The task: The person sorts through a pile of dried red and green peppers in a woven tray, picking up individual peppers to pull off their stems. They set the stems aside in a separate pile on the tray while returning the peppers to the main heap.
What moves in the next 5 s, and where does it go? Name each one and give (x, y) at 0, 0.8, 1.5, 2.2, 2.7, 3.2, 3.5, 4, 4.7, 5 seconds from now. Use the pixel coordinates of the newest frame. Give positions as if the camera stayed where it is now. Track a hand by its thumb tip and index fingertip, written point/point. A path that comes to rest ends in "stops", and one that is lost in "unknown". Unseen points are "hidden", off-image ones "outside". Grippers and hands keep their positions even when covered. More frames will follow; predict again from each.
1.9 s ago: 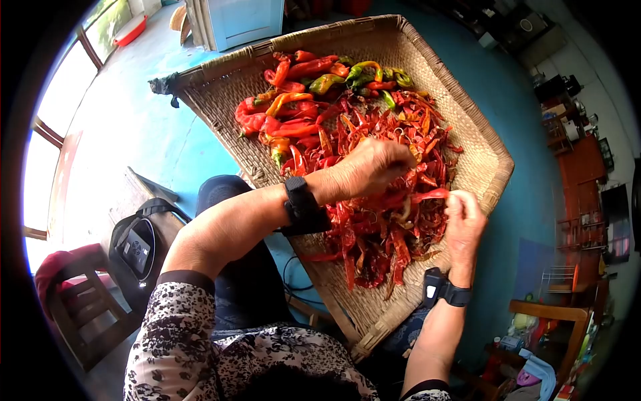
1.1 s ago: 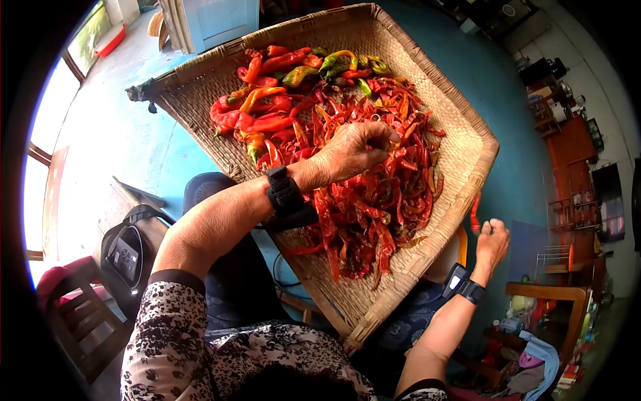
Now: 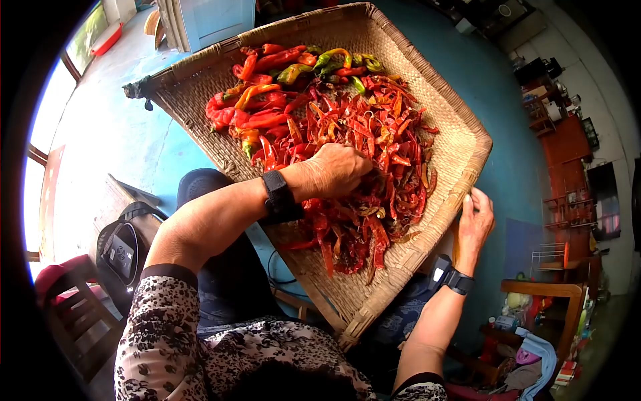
orange-red dried chili pepper: hidden hidden hidden (366, 166) (464, 169) hidden hidden hidden hidden hidden
curved red dried chili pepper: hidden hidden hidden hidden hidden (380, 170) (388, 166) (472, 216) hidden hidden
pale yellowish dried chili pepper: hidden hidden hidden hidden hidden hidden hidden hidden (387, 156) (445, 179)
left hand: (354, 178)/(353, 171) (345, 144)/(346, 137) (357, 161)/(356, 157) (370, 144)/(368, 137) (371, 145)/(367, 138) (377, 150)/(379, 146) (381, 159)/(382, 154) (352, 156)/(359, 156) (389, 159)/(386, 163) (381, 179)/(379, 173)
right hand: (468, 195)/(472, 188) (484, 190)/(484, 193) (379, 183)/(382, 166) (368, 179)/(379, 170) (460, 172)/(459, 175) (435, 185)/(442, 175) (386, 175)/(391, 171) (492, 215)/(497, 212) (376, 181)/(374, 181) (442, 178)/(432, 181)

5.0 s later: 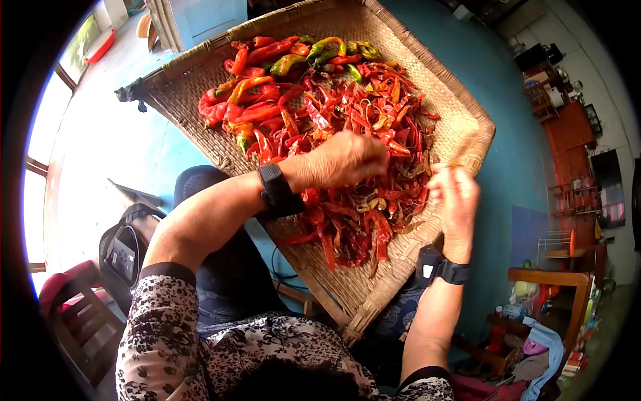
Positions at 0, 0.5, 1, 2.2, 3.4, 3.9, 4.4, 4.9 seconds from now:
slim orange-red chili with stem: hidden hidden (403, 140) (529, 204) (533, 192) hidden hidden hidden
wrinkled red dried chili pepper: hidden hidden hidden hidden hidden (389, 156) (407, 160) (472, 172)
left hand: (380, 167)/(378, 162) (366, 188)/(372, 180) (352, 153)/(363, 143) (366, 166)/(363, 157) (353, 166)/(366, 160) (370, 156)/(369, 148) (372, 148)/(372, 141) (378, 155)/(378, 150)
right hand: (444, 165)/(433, 168) (457, 152)/(450, 147) (417, 144)/(418, 139) (542, 212)/(530, 198) (532, 198)/(537, 195) (397, 160)/(400, 155) (407, 163)/(406, 153) (473, 159)/(469, 157)

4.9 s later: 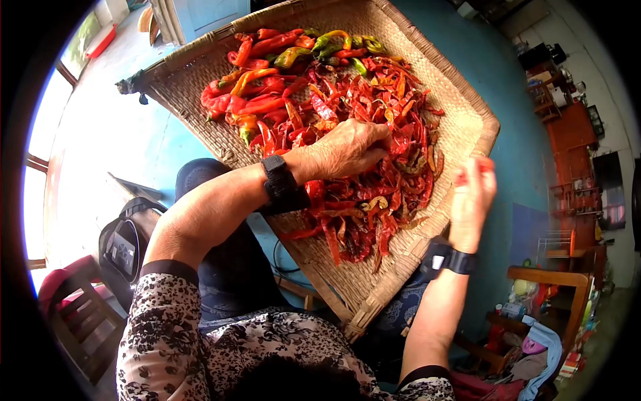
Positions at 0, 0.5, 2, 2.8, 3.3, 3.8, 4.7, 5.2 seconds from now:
wrinkled red dried chili pepper: (478, 168) (502, 179) (470, 179) hidden hidden hidden hidden hidden
red dried chili pepper: hidden hidden hidden hidden (406, 165) (481, 169) hidden hidden
crumpled red dried chili pepper: hidden hidden hidden hidden hidden hidden (385, 160) (403, 152)
left hand: (384, 150)/(383, 144) (381, 158)/(382, 150) (341, 173)/(349, 158) (347, 162)/(346, 157) (350, 164)/(351, 159) (351, 167)/(353, 161) (357, 160)/(360, 153) (376, 170)/(380, 160)
right hand: (478, 155)/(474, 154) (524, 177)/(506, 166) (479, 192)/(489, 187) (432, 181)/(442, 164) (407, 161)/(408, 147) (487, 164)/(491, 154) (388, 171)/(386, 148) (412, 156)/(416, 143)

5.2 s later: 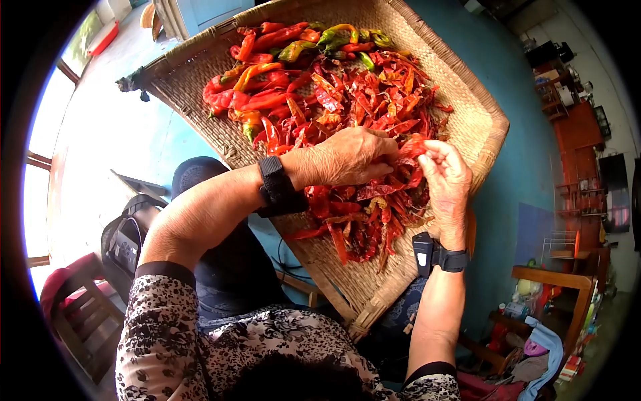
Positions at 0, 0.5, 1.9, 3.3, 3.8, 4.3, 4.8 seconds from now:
crumpled red dried chili pepper: (412, 150) (501, 194) hidden hidden hidden hidden hidden
long orange-red dried chili pepper: hidden hidden hidden (492, 164) (516, 175) hidden hidden
bright red dried chili pepper: hidden hidden hidden hidden (432, 176) (426, 178) (477, 143)
left hand: (384, 169)/(388, 158) (379, 177)/(382, 166) (356, 173)/(366, 162) (374, 149)/(376, 142) (383, 161)/(385, 154) (376, 166)/(381, 158) (369, 165)/(371, 158)
right hand: (421, 155)/(425, 141) (516, 181)/(521, 175) (381, 94)/(386, 79) (485, 156)/(475, 147) (514, 168)/(513, 166) (438, 174)/(433, 154) (471, 149)/(469, 157)

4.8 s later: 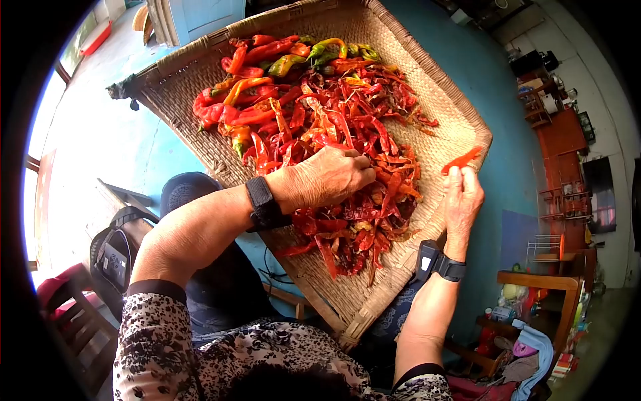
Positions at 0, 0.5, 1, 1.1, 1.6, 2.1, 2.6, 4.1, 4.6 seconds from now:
thin orange-red dried chili pepper: hidden hidden (396, 170) (405, 166) (518, 200) hidden hidden hidden hidden
flat red dried chili pepper: hidden hidden hidden hidden hidden hidden (416, 164) (443, 156) (468, 207)
right hand: (455, 165)/(453, 173) (470, 177)/(484, 166) (411, 178)/(407, 167) (419, 173)/(418, 165) (511, 191)/(502, 180) (408, 159)/(408, 141) (419, 176)/(420, 173) (465, 165)/(462, 151) (509, 180)/(503, 171)

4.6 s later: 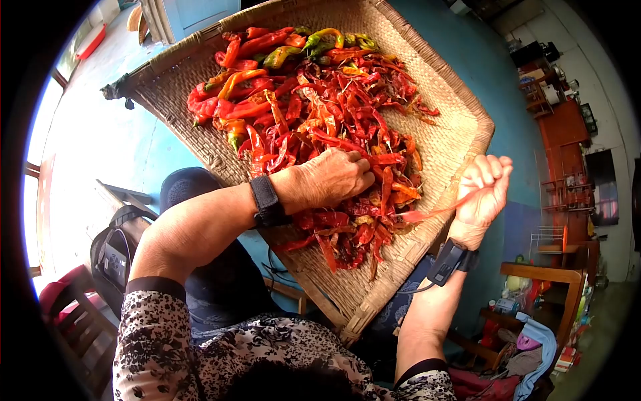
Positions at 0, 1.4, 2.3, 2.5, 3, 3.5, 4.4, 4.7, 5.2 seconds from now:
slender orange dried chili pepper: hidden hidden (402, 172) (402, 172) (399, 170) (526, 191) hidden hidden hidden
right hand: (513, 170)/(507, 160) (402, 170)/(407, 166) (546, 212)/(538, 201) (510, 168)/(500, 164) (400, 174)/(404, 164) (537, 201)/(530, 189) (417, 177)/(421, 175) (418, 181)/(422, 170) (481, 172)/(480, 170)

